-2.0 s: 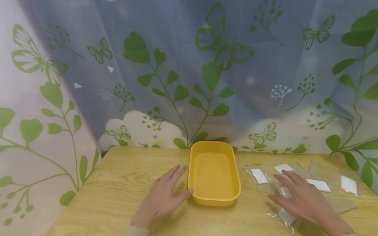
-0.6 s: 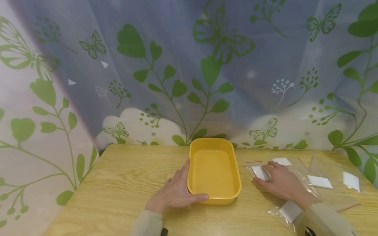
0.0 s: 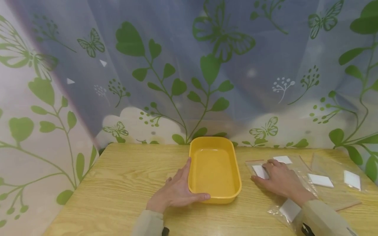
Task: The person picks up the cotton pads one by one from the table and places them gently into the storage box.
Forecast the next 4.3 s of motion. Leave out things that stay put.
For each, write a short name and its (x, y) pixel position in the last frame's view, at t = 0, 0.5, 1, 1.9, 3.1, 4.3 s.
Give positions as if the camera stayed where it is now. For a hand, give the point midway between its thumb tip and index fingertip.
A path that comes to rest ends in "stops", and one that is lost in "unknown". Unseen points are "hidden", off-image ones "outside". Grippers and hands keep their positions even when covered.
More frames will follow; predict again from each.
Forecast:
cotton pad in clear zip bag: (260, 172) (261, 172) (264, 171) (263, 169) (244, 160) (216, 159)
right hand: (254, 169) (256, 171) (257, 169) (256, 168) (239, 161) (211, 158)

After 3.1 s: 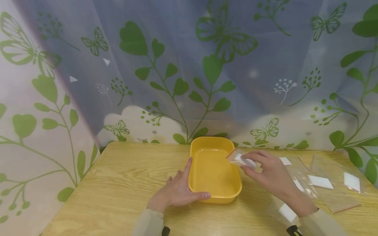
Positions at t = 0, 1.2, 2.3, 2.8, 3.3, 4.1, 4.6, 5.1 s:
cotton pad in clear zip bag: (245, 161) (216, 158) (211, 176) stops
right hand: (239, 161) (212, 158) (235, 157) (254, 163) (267, 169) (280, 199) (279, 206) (280, 204)

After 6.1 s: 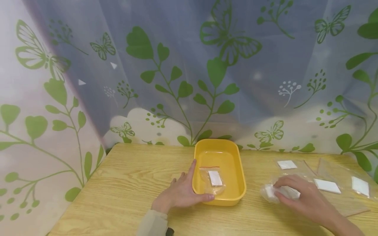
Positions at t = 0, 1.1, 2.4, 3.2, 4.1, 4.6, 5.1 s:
cotton pad in clear zip bag: (272, 191) (255, 180) (230, 168) (217, 166) (219, 184) stops
right hand: (270, 189) (254, 176) (233, 166) (221, 164) (219, 164) (227, 165) (240, 167)

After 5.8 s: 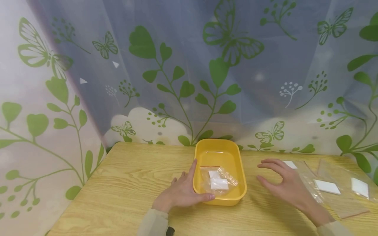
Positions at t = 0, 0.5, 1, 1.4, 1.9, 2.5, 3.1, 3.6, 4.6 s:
right hand: (254, 170) (268, 174) (280, 178) (287, 182) (288, 188) (288, 190) (289, 189) (288, 189) (286, 185)

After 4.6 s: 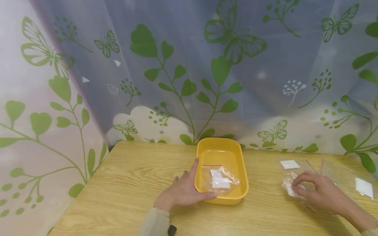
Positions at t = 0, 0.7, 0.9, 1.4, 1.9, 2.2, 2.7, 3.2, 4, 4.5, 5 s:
cotton pad in clear zip bag: (294, 189) (286, 186) (283, 184) (278, 178) (268, 203) (268, 203) (268, 201) (268, 202) (272, 188) (268, 179) (256, 169)
right hand: (288, 185) (282, 181) (279, 180) (274, 174) (266, 178) (263, 191) (267, 197) (268, 200) (273, 187) (270, 179) (258, 170)

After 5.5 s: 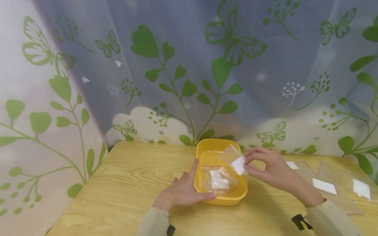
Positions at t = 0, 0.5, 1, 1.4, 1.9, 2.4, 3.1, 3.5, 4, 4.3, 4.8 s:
cotton pad in clear zip bag: (239, 165) (229, 167) (223, 168) (221, 173) (219, 178) stops
right hand: (242, 165) (233, 166) (227, 167) (224, 170) (225, 171) (228, 169) (242, 164) (253, 165) (267, 167) (280, 170) (294, 171)

